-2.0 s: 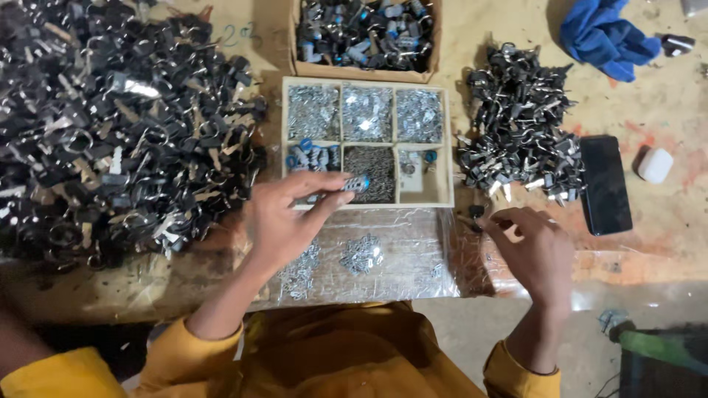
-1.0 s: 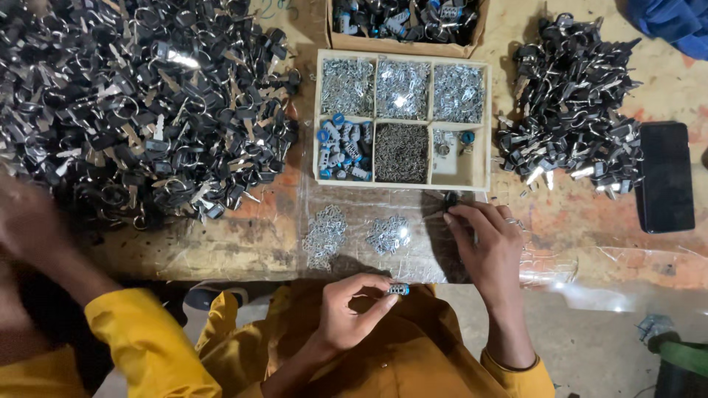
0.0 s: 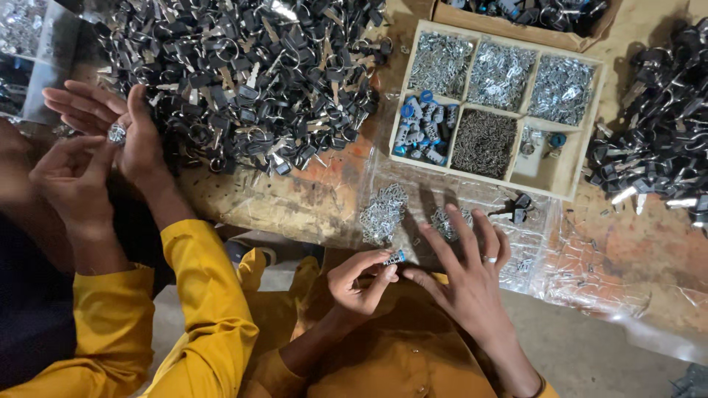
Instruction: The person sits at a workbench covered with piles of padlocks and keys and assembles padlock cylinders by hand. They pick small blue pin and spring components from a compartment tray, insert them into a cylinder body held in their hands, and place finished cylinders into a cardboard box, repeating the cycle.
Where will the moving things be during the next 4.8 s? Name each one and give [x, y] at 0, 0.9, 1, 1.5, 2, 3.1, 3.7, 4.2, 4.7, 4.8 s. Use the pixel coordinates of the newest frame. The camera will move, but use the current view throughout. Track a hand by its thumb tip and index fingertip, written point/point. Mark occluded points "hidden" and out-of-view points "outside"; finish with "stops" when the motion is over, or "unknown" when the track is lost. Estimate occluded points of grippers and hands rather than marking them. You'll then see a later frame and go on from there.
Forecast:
grey lock cylinder with blue cap: [394, 258] [326, 219] [316, 224] [265, 253] [178, 238] [252, 303] [273, 337] [244, 356] [238, 361] [236, 362]
left hand: [390, 268]/[386, 253] [322, 229]/[318, 216] [313, 233]/[309, 221] [261, 259]/[257, 250] [178, 250]/[167, 239] [245, 309]/[242, 302] [272, 339]/[272, 330] [239, 360]/[238, 351] [232, 367]/[231, 357] [231, 367]/[230, 357]
right hand: [408, 273]/[420, 233] [352, 232]/[364, 210] [341, 237]/[348, 221] [273, 257]/[277, 247] [206, 259]/[190, 241] [258, 312]/[256, 308] [348, 353]/[369, 348] [305, 378]/[328, 366] [309, 388]/[311, 384] [308, 390]/[308, 387]

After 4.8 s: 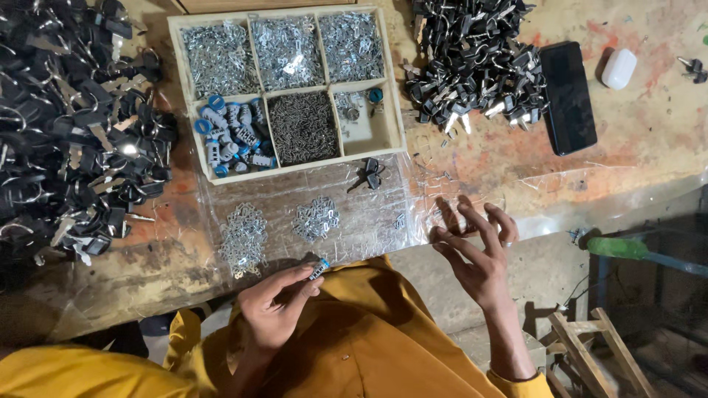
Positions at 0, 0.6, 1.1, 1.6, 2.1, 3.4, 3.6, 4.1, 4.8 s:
grey lock cylinder with blue cap: [319, 269] [329, 271] [365, 250] [406, 245] [416, 242] [380, 272] [377, 277] [374, 292] [352, 331]
left hand: [316, 282]/[307, 266] [326, 284]/[318, 269] [363, 260]/[356, 245] [402, 261]/[393, 246] [411, 259]/[406, 245] [378, 287]/[369, 274] [375, 292]/[367, 281] [364, 310]/[365, 304] [350, 348]/[341, 336]
right hand: [439, 246]/[441, 234] [423, 257]/[424, 246] [439, 242]/[438, 231] [429, 249]/[432, 239] [433, 252]/[440, 229] [411, 270]/[408, 266] [399, 286]/[397, 279] [392, 305]/[398, 297] [381, 337]/[376, 323]

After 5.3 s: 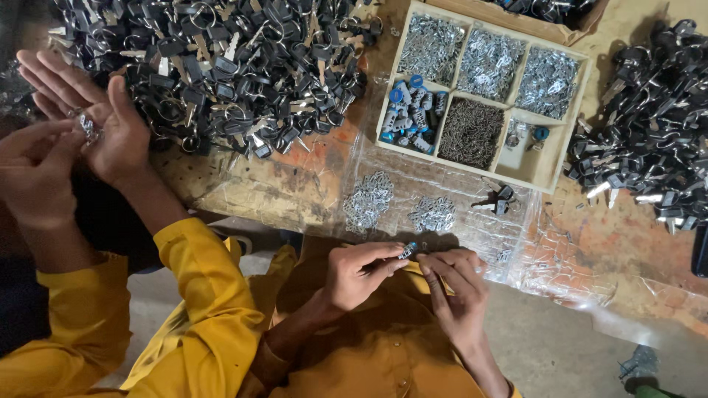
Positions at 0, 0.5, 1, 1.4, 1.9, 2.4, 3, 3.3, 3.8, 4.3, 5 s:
grey lock cylinder with blue cap: [407, 251] [405, 254] [397, 256] [396, 261] [399, 297] outside outside outside outside outside hidden
bunch of black-headed keys: [499, 200] [499, 200] [499, 200] [499, 200] [499, 200] outside outside outside outside hidden hidden
left hand: [400, 263]/[398, 249] [390, 264]/[395, 255] [387, 268]/[387, 254] [390, 275]/[386, 259] [386, 304]/[389, 300] outside outside outside outside outside unknown
right hand: [424, 268]/[424, 257] [410, 272]/[421, 253] [421, 276]/[426, 264] [414, 282]/[412, 274] [400, 313]/[410, 286] outside outside outside outside unknown

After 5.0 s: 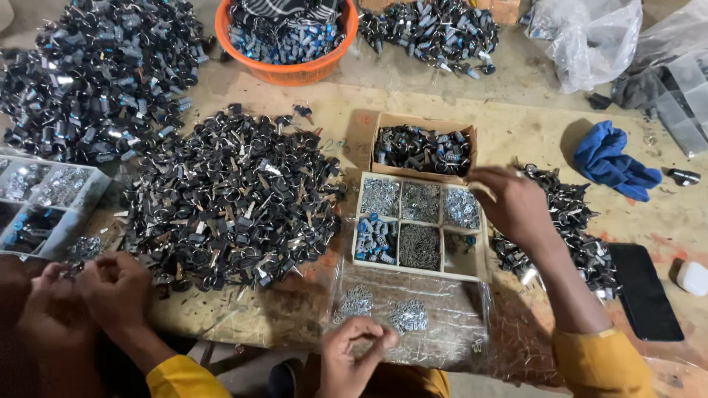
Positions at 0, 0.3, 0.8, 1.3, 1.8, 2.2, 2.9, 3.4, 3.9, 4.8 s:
grey lock cylinder with blue cap: hidden hidden hidden hidden [449, 190] [457, 182] [464, 170] [471, 160] [474, 150] [472, 157]
bunch of black-headed keys: hidden hidden [582, 271] [517, 275] [511, 248] [505, 226] stops
left hand: [389, 337]/[380, 336] [378, 267]/[374, 258] [398, 225]/[396, 218] [411, 223]/[400, 210] [452, 194]/[449, 183] [456, 190]/[457, 175] [463, 178]/[460, 165] [473, 165]/[467, 155] [473, 158]/[467, 148] [475, 163]/[470, 153]
right hand: [474, 192]/[470, 180] [533, 251]/[522, 227] [558, 263]/[567, 259] [516, 275]/[527, 278] [500, 241]/[499, 231] [474, 196]/[474, 189] [481, 168]/[476, 162] [482, 162]/[475, 154] [489, 158]/[489, 149] [487, 153]/[483, 143]

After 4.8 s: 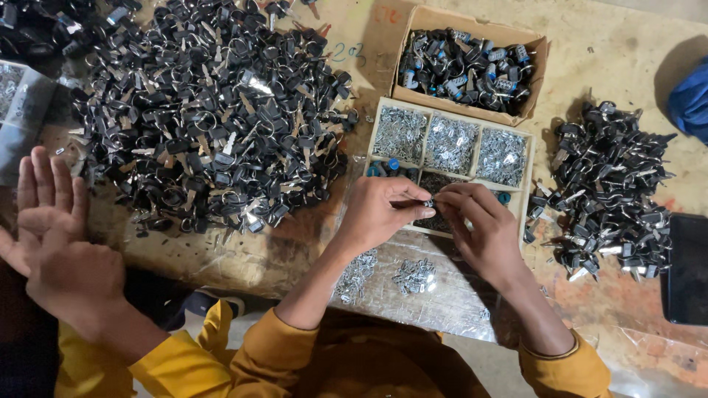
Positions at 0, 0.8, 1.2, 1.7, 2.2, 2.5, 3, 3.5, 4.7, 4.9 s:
grey lock cylinder with blue cap: [429, 202] [440, 195] [442, 193] [444, 192] [441, 194] [439, 194] [437, 195] [437, 196] [430, 196] [430, 195]
right hand: [443, 207]/[441, 197] [453, 196]/[453, 190] [464, 191]/[465, 176] [463, 189]/[464, 177] [453, 199]/[456, 186] [449, 196]/[456, 184] [447, 199]/[451, 187] [448, 201]/[456, 182] [444, 201]/[456, 181] [441, 200]/[453, 180]

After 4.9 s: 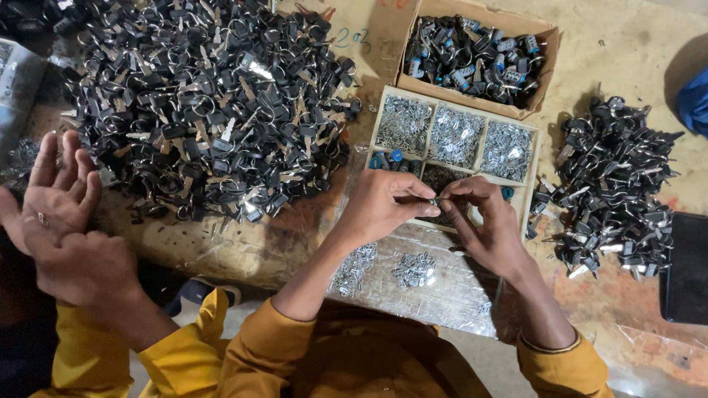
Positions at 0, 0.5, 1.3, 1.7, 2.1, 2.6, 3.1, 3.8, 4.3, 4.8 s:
grey lock cylinder with blue cap: [435, 201] [440, 200] [435, 200] [439, 202] [440, 203] [439, 200] [435, 203] [426, 210] stops
left hand: [434, 211]/[432, 195] [436, 206]/[440, 186] [436, 210]/[438, 190] [440, 211]/[438, 194] [440, 212]/[438, 196] [432, 212]/[430, 193] [428, 212]/[428, 194] [421, 217]/[420, 206] stops
right hand: [446, 206]/[460, 188] [463, 198]/[470, 183] [451, 206]/[465, 189] [450, 206]/[468, 193] [450, 205]/[470, 193] [451, 209]/[449, 193] [450, 196]/[458, 190] [434, 214]/[431, 204] [441, 218]/[441, 205] [446, 208]/[443, 197]

